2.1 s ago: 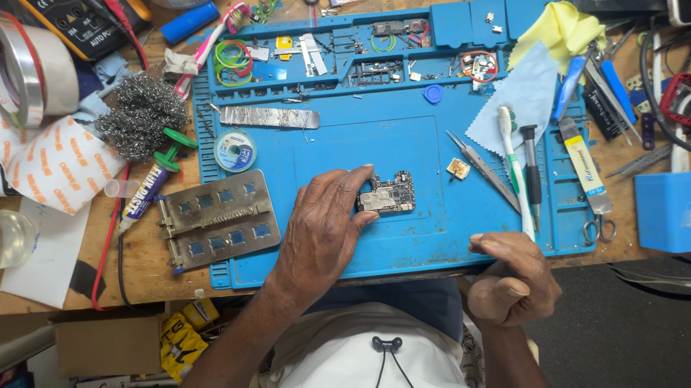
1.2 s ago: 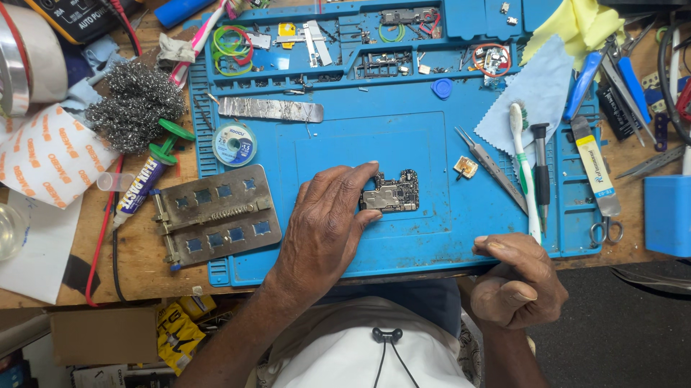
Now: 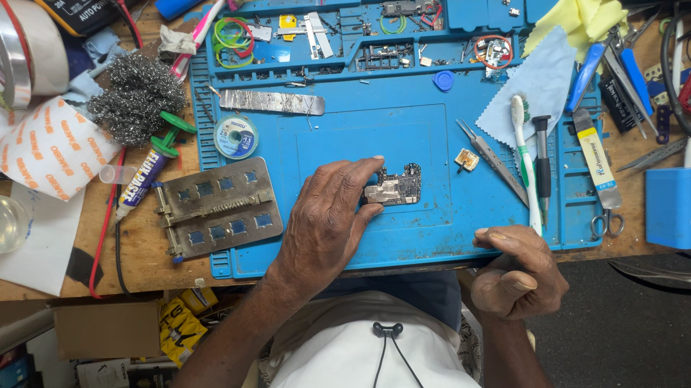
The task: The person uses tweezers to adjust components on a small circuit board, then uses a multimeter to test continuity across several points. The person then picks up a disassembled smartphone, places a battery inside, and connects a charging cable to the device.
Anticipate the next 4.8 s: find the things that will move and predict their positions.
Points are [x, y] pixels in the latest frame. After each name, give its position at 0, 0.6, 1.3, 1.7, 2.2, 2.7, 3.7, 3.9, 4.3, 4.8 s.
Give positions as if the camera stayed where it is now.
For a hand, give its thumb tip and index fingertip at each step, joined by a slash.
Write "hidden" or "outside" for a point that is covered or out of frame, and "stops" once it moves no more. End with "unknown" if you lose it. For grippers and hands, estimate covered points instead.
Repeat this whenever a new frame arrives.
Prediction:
small phone circuit board: [393, 188] [404, 194] [403, 217] [410, 226] [410, 226] [408, 222] [403, 221] [401, 220] stops
metal tweezers: [493, 163] [493, 163] [565, 167] [492, 323] [524, 299] [504, 225] [502, 219] stops
left hand: [380, 214]/[379, 160] [385, 212]/[393, 164] [417, 246]/[397, 176] [390, 300]/[399, 260] [415, 288]/[399, 232] [404, 255]/[392, 189] [401, 253]/[388, 190] stops
right hand: [525, 280]/[501, 237] [503, 226]/[505, 220] [576, 203]/[585, 168] [502, 325]/[476, 314] [465, 302]/[466, 278] [440, 240]/[435, 226] [435, 237]/[432, 224] [434, 236]/[430, 224] stops

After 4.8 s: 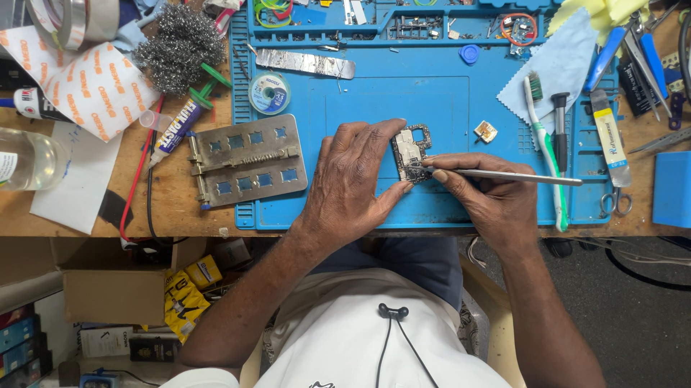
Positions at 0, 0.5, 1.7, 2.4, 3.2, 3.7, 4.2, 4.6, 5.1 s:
right hand: [439, 174]/[437, 160] [437, 176]/[436, 162] [438, 177]/[436, 164] [437, 179]/[435, 165] [437, 182]/[435, 170] stops

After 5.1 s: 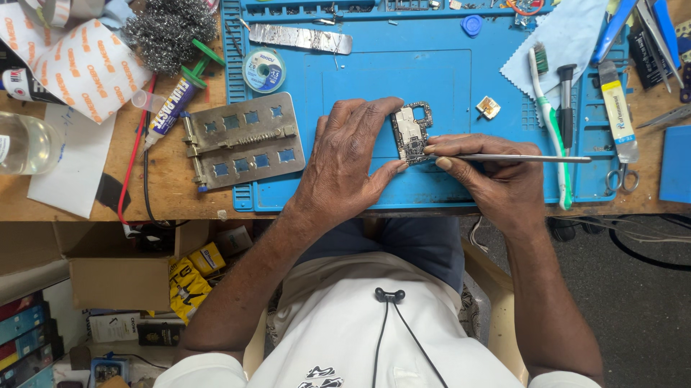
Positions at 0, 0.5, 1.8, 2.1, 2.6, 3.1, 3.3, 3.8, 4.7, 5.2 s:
metal tweezers: [507, 157] [474, 212] [449, 237] [466, 230] [465, 229] [477, 224] [478, 222] [485, 219] stops
left hand: [406, 170]/[398, 102] [403, 172]/[397, 109] [400, 176]/[394, 114] [399, 176]/[397, 129] [399, 176]/[398, 129] [400, 175]/[397, 128] [399, 176]/[396, 129] [401, 176]/[399, 126] stops
right hand: [440, 162]/[440, 151] [424, 183]/[425, 169] [417, 205]/[412, 191] [423, 195]/[422, 186] [424, 194]/[423, 185] [432, 188]/[433, 181] [435, 188]/[437, 179] [439, 184]/[442, 175] [440, 186]/[443, 176] [441, 182]/[443, 170]

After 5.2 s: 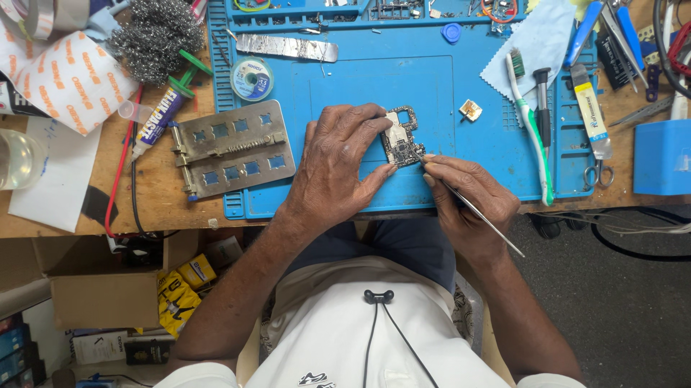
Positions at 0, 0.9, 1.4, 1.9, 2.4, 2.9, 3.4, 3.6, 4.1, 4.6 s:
small phone circuit board: [401, 137] [400, 140] [402, 138] [407, 135] [409, 138] [408, 138] [390, 103] stops
metal tweezers: [470, 206] [464, 206] [462, 205] [466, 204] [526, 95] [508, 68] stops
left hand: [390, 172]/[387, 124] [391, 173]/[387, 125] [392, 172]/[390, 123] [398, 169]/[396, 119] [413, 177]/[404, 111] [409, 163]/[409, 110] [256, 197]/[229, 169] [120, 189]/[59, 163] [217, 120]/[163, 82] [192, 120]/[136, 79]
right hand: [427, 178]/[428, 166] [423, 175]/[425, 162] [424, 174]/[425, 161] [427, 172]/[429, 159] [505, 140]/[529, 100] [538, 166]/[560, 139] [459, 177]/[463, 164] [408, 156]/[409, 141] outside outside

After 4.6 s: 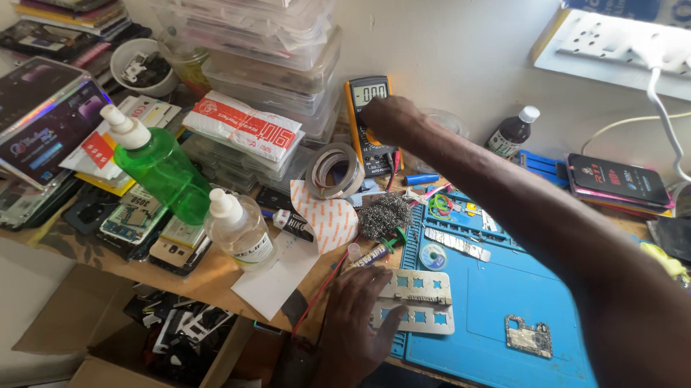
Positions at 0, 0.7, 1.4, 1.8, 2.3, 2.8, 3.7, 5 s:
orange multimeter dial: [375, 135] [374, 128] [397, 132] [400, 127] [395, 126] [396, 127] hidden hidden
left hand: [402, 309]/[386, 272] [396, 298]/[382, 271] [407, 126]/[392, 131] [405, 123]/[398, 127] [399, 123]/[395, 128] [401, 124]/[397, 125] [336, 339]/[318, 334] outside
right hand: [366, 133]/[360, 127] [400, 123]/[399, 120] [541, 335]/[546, 319] [543, 325]/[549, 309] [518, 317]/[525, 303] [523, 327]/[528, 312] [583, 373]/[588, 366] outside

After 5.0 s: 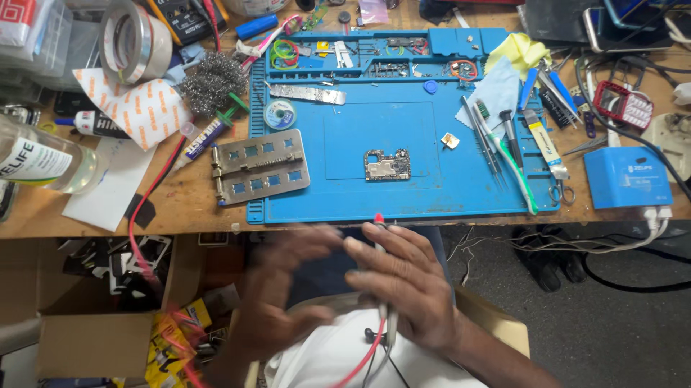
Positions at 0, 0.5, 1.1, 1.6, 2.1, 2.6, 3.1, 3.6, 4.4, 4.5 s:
multimeter probe with red lead: [382, 264] [195, 201] [314, 256] [288, 268] [347, 274] [280, 218] [338, 197] [334, 165] [277, 230] [317, 195]
multimeter probe with black lead: [392, 313] [458, 286] [368, 231] [300, 253] [374, 246] [493, 192] [465, 200] [451, 189] [383, 189] [410, 189]
left hand: [317, 322]/[283, 239] [233, 206]/[220, 195] [318, 237]/[303, 216] [316, 255]/[303, 236] [366, 249]/[369, 228] [318, 178]/[335, 167] [381, 187]/[371, 171] [372, 171]/[366, 160] [303, 183]/[294, 171] [319, 187]/[315, 165]
right hand: [356, 300]/[350, 278] [449, 249]/[452, 233] [363, 229]/[358, 151] [318, 256]/[304, 176] [391, 244]/[387, 210] [454, 187]/[462, 178] [424, 188]/[427, 177] [422, 184]/[426, 175] [353, 177]/[349, 160] [376, 165]/[375, 147]

